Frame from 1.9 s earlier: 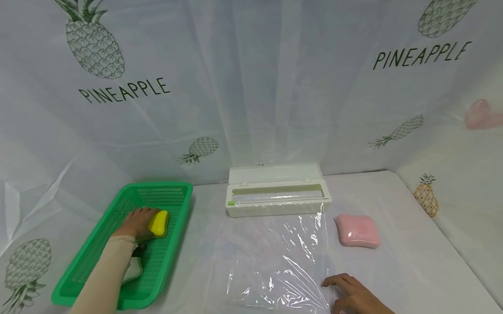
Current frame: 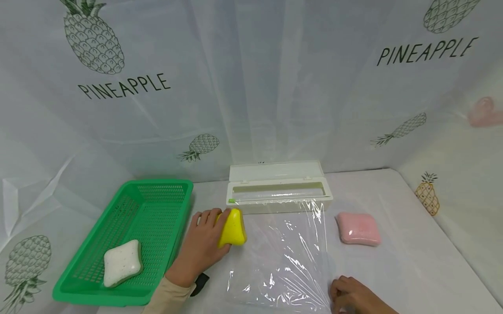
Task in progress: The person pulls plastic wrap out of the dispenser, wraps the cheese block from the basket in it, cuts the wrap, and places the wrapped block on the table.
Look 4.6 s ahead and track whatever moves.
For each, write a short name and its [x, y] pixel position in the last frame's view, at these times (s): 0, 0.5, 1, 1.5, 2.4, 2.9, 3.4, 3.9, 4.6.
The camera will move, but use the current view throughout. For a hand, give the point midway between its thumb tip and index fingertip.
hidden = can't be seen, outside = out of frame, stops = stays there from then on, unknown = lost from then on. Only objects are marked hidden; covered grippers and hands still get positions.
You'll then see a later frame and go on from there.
yellow cheese block: [231, 228] [269, 261] [282, 269] [283, 269] [285, 275] [285, 275] [285, 275] [285, 275] [283, 270]
left hand: [229, 229] [269, 265] [283, 273] [286, 274] [257, 304] [245, 304] [249, 292] [274, 298] [278, 289]
right hand: outside outside outside outside outside outside [332, 285] [312, 286] [293, 280]

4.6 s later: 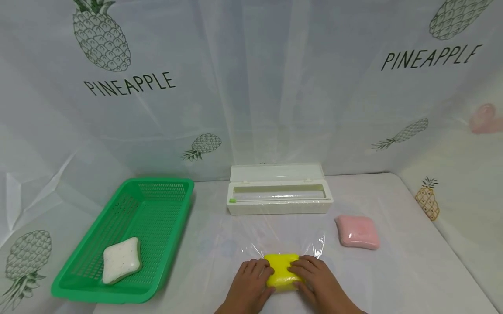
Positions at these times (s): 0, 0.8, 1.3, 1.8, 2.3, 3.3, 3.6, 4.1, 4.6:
yellow cheese block: [283, 271] [282, 254] [281, 239] [279, 239] [276, 234] [274, 230] stops
clear plastic wrap sheet: [283, 256] [282, 245] [281, 237] [279, 234] [277, 231] stops
left hand: [277, 290] [278, 262] [279, 248] [278, 248] [276, 238] [270, 225] [242, 206] [238, 204] [238, 203]
right hand: [292, 282] [286, 265] [287, 254] [285, 247] [286, 237] [283, 233] stops

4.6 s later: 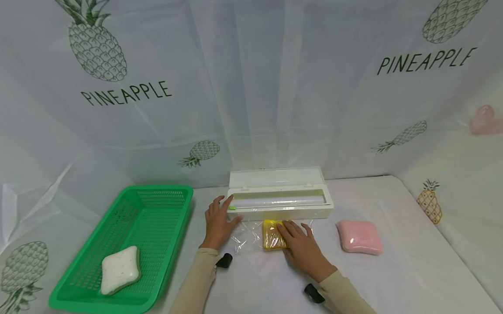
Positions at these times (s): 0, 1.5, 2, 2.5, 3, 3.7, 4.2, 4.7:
green slide cutter: [232, 208] [231, 209] [235, 207] [241, 207] [243, 207] stops
right hand: [283, 239] [231, 210] [234, 209] [240, 208] [243, 209] [245, 209] stops

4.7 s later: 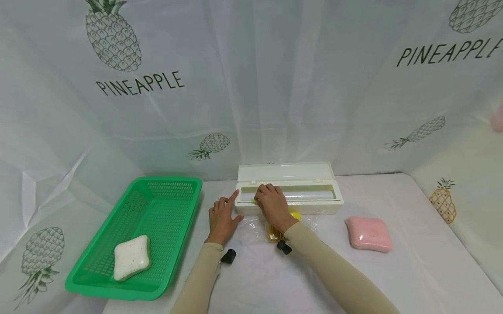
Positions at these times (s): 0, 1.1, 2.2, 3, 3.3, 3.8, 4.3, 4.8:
green slide cutter: [255, 201] [257, 201] [322, 197] hidden hidden hidden hidden hidden
left hand: [241, 205] [241, 205] [241, 204] [240, 205] [240, 205] [241, 206] [246, 210] [251, 213]
right hand: [256, 203] [260, 202] [324, 198] unknown

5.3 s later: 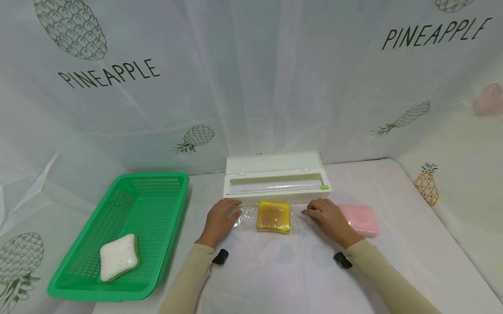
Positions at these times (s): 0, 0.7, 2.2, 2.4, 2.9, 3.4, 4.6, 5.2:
yellow cheese block: [273, 216] [273, 216] [271, 219] [272, 220] [270, 226] [267, 233] stops
clear plastic wrap sheet: [272, 216] [272, 217] [271, 219] [272, 220] [270, 226] [269, 238] [266, 232] [267, 231]
left hand: [241, 210] [242, 210] [245, 223] [265, 224] [267, 231] [270, 235] [268, 248] [272, 248]
right hand: [309, 217] [308, 219] [309, 216] [289, 221] [279, 235] [281, 254] [278, 241] [275, 240]

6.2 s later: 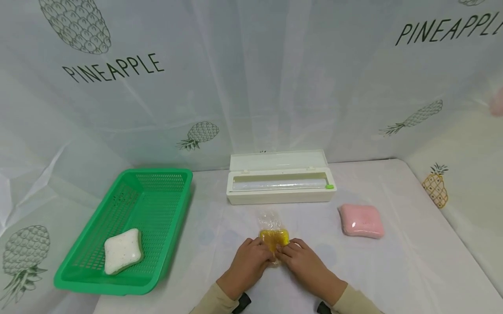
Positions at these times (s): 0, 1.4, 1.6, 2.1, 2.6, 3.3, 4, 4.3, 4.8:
yellow cheese block: [274, 246] [274, 248] [274, 250] [277, 251] [275, 250] [275, 250] [277, 253] [277, 253] [282, 253]
clear plastic wrap sheet: [273, 240] [274, 246] [274, 248] [277, 251] [275, 250] [275, 250] [277, 253] [277, 253] [282, 253]
left hand: [275, 267] [259, 224] [267, 229] [273, 248] [274, 254] [274, 255] [275, 257] [276, 268] [274, 257]
right hand: [282, 260] [278, 224] [280, 229] [286, 246] [281, 251] [280, 254] [281, 256] [288, 248] [296, 243]

